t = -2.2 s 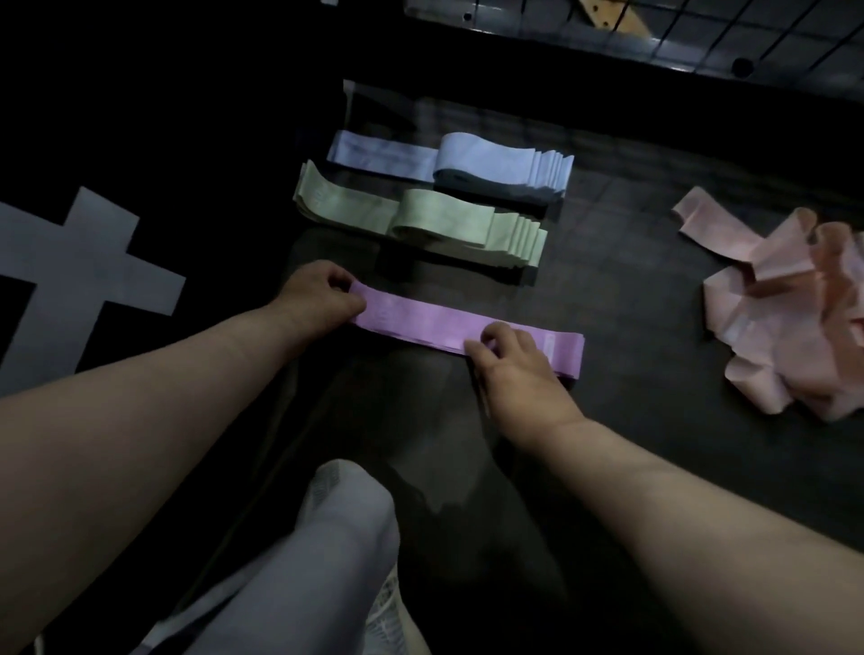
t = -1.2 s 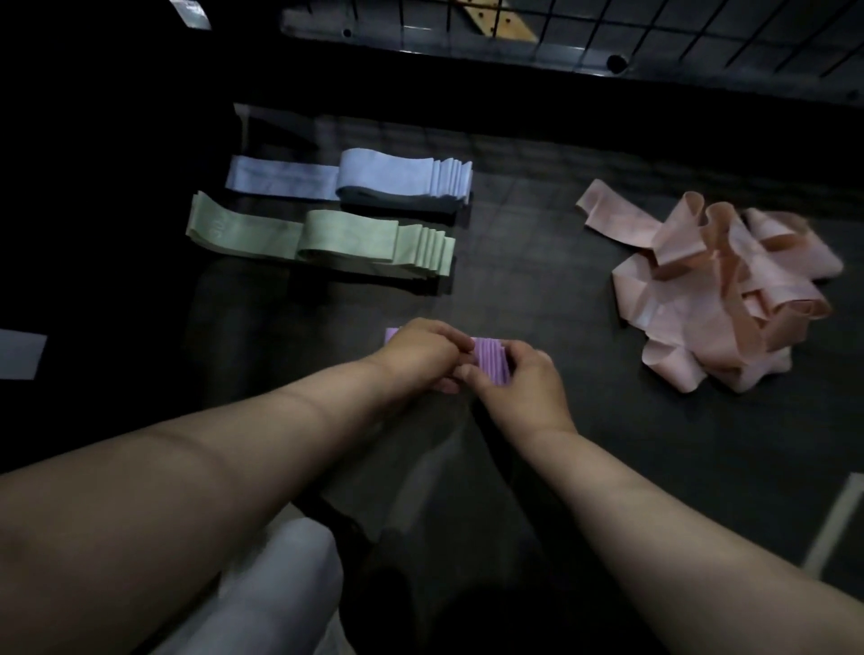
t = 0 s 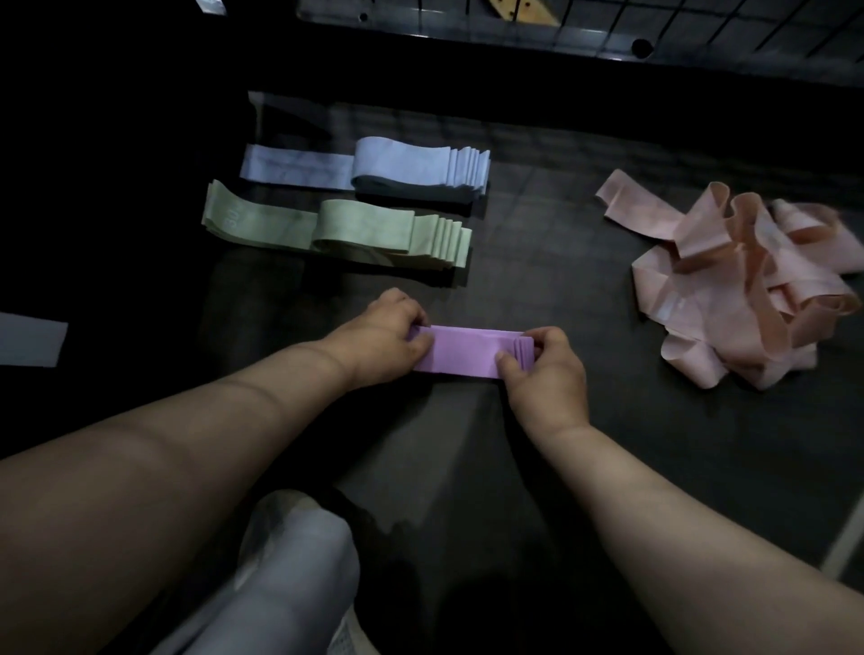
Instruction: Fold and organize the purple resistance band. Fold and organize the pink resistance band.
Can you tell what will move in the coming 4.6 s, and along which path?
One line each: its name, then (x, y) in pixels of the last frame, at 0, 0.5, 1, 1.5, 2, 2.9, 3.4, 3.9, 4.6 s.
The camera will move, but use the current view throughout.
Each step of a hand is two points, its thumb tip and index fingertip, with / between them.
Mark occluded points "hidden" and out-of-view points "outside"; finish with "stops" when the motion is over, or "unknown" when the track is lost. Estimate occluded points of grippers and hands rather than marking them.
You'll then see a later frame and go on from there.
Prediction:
stack of purple resistance bands: (470, 351) (466, 352) (459, 342) (413, 339) (356, 311) (364, 313) (380, 313) (425, 418) (425, 418)
left hand: (434, 342)/(428, 329) (420, 358)/(417, 334) (405, 365)/(405, 350) (377, 342)/(371, 331) (337, 310)/(334, 285) (326, 330)/(330, 282) (320, 342)/(311, 261) (481, 295)/(494, 238) unknown
right hand: (504, 350)/(524, 336) (501, 358)/(513, 334) (500, 356)/(509, 343) (465, 343)/(473, 330) (406, 313)/(428, 314) (415, 313)/(441, 312) (458, 309)/(482, 304) (687, 287)/(688, 262) unknown

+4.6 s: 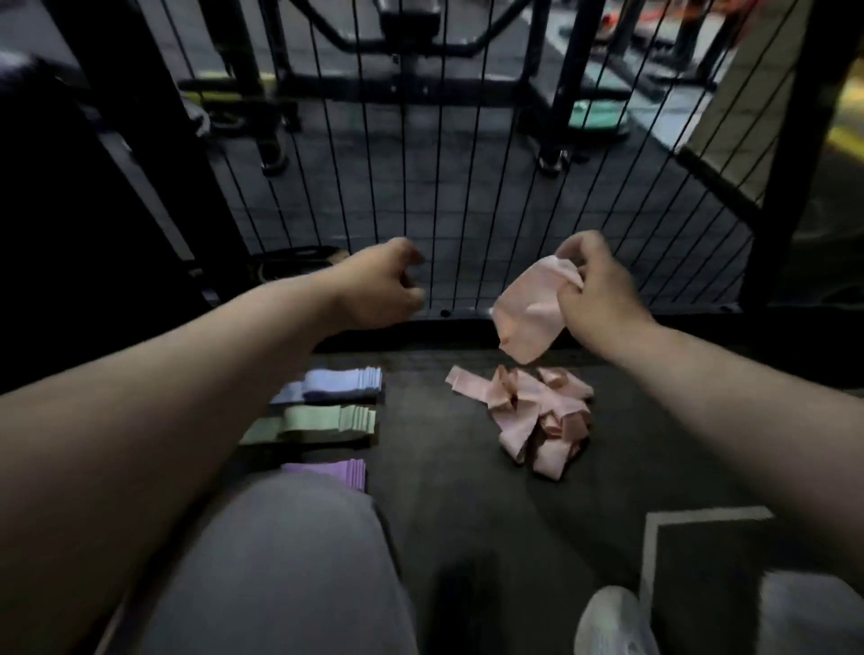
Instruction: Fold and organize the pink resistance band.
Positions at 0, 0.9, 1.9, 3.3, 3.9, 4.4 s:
pink resistance band: (533, 308) (461, 390) (439, 332) (496, 405) (462, 517) (461, 532)
left hand: (419, 296)/(418, 262) (477, 333)/(489, 340) (470, 291)/(476, 294) (403, 393)/(400, 391) (383, 507)/(384, 516) (382, 539)/(361, 535)
right hand: (571, 287)/(556, 262) (486, 287)/(482, 287) (485, 270)/(480, 252) (595, 361)/(597, 362) (541, 513)/(543, 517) (498, 475)/(501, 458)

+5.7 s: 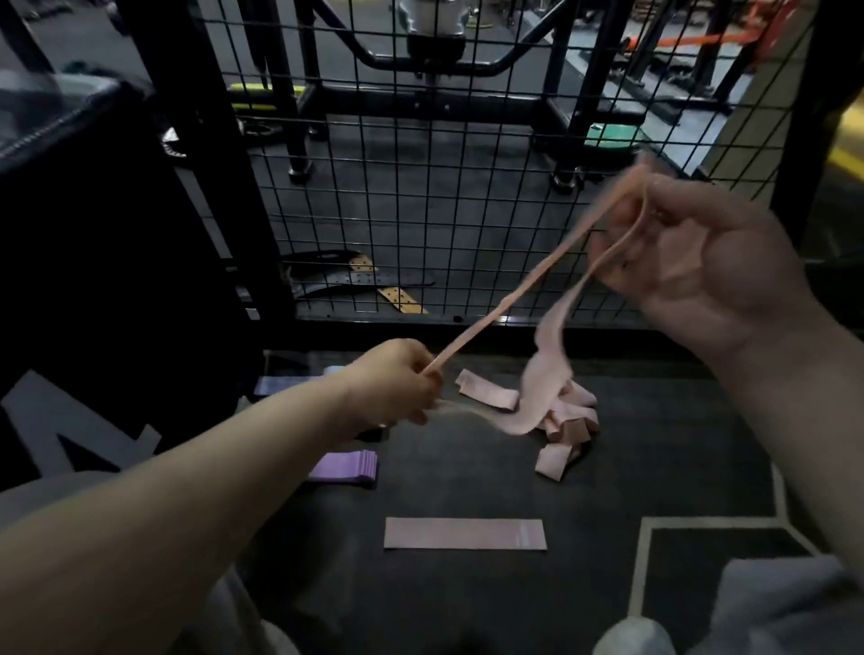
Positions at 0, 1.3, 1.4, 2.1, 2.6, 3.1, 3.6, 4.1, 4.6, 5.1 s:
pink resistance band: (547, 317) (478, 300) (473, 297) (491, 337) (483, 349) (507, 317) (497, 412) (466, 453) (467, 505) (466, 518)
left hand: (441, 380)/(444, 386) (425, 248)/(473, 273) (433, 250)/(481, 273) (434, 345)/(463, 301) (496, 355)/(505, 340) (491, 383)/(490, 386) (427, 439)/(409, 443) (371, 434)/(358, 433) (391, 503)/(386, 501) (398, 524)/(392, 519)
right hand: (644, 188)/(631, 163) (508, 305)/(507, 347) (499, 302)/(496, 354) (535, 282)/(549, 321) (520, 264)/(514, 284) (558, 237)/(544, 254) (601, 346)/(594, 346) (581, 441)/(579, 436) (551, 519)/(553, 516) (544, 529)/(544, 527)

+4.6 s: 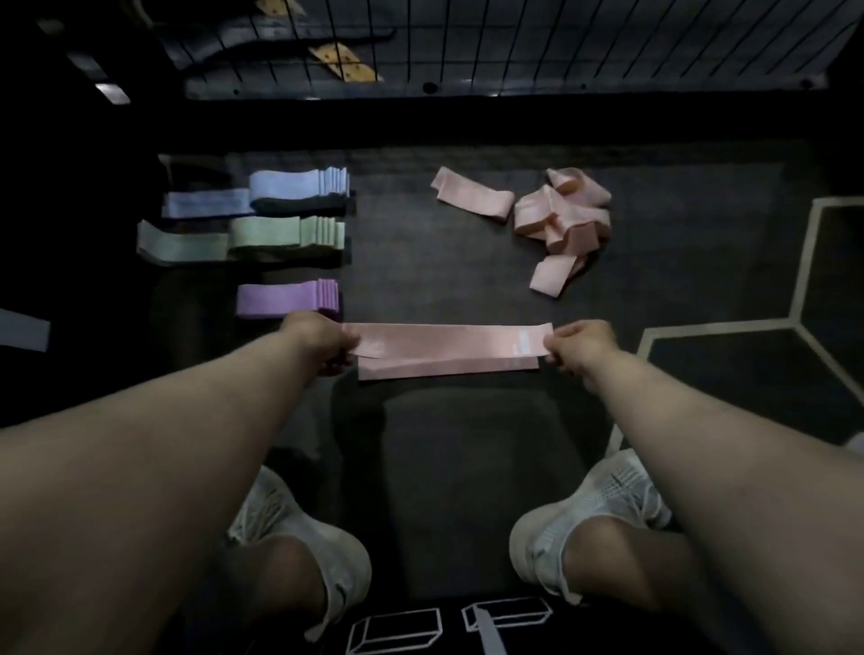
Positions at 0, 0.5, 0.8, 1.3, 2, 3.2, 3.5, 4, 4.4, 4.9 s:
pink resistance band: hidden hidden hidden hidden hidden (569, 198) (574, 164) outside outside outside
left hand: (355, 341)/(349, 340) (371, 360)/(362, 356) (373, 360)/(362, 358) (374, 367)/(360, 362) (363, 342)/(358, 340) (424, 244)/(417, 236) (474, 139)/(486, 127) (497, 29)/outside (457, 134)/(494, 104) (368, 8)/outside
right hand: (547, 343)/(550, 340) (536, 352)/(537, 350) (532, 351)/(538, 349) (534, 353)/(539, 353) (519, 341)/(525, 339) (549, 217)/(557, 195) (625, 56)/(633, 50) unknown

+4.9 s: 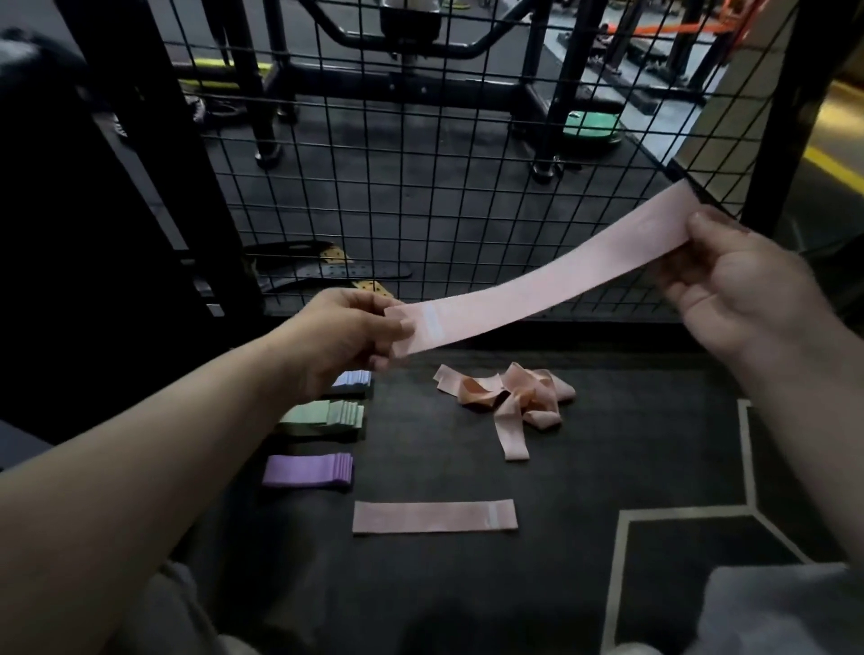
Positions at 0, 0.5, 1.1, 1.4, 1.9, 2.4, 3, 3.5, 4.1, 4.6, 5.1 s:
pink resistance band: (551, 284) (459, 376) (474, 390) (431, 373) (454, 350) (445, 379) (472, 379) (434, 459) (434, 512) stops
left hand: (412, 335)/(409, 323) (432, 299)/(437, 293) (446, 322)/(461, 316) (454, 336)/(454, 304) (461, 350)/(454, 344) (461, 361)/(462, 360) (422, 419)/(417, 419) (344, 454)/(336, 456) (365, 502)/(362, 504) (365, 505)/(358, 505) (378, 516)/(383, 501)
right hand: (687, 219)/(694, 207) (560, 295)/(564, 274) (468, 323)/(471, 322) (459, 312)/(461, 321) (498, 277)/(489, 287) (498, 283)/(491, 305) (582, 276)/(581, 287) (524, 452)/(526, 446) (506, 505)/(512, 507) (507, 510)/(518, 505) (502, 524)/(496, 499)

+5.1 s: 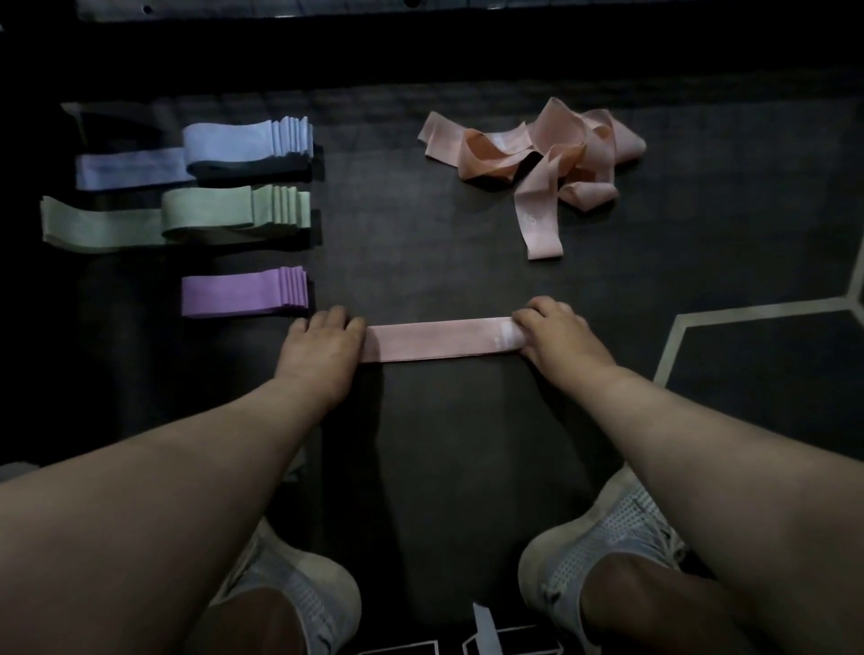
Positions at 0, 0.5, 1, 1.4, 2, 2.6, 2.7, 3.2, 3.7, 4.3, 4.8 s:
pink resistance band: (539, 208) (539, 208) (539, 208) (539, 208) outside hidden hidden hidden hidden outside outside
left hand: (354, 347)/(359, 327) (347, 366)/(353, 312) (348, 363)/(351, 313) (367, 359)/(348, 315) (467, 95)/(502, 131) unknown
right hand: (521, 344)/(515, 313) (530, 358)/(523, 309) (535, 325)/(541, 299) (541, 266)/(536, 230) outside unknown

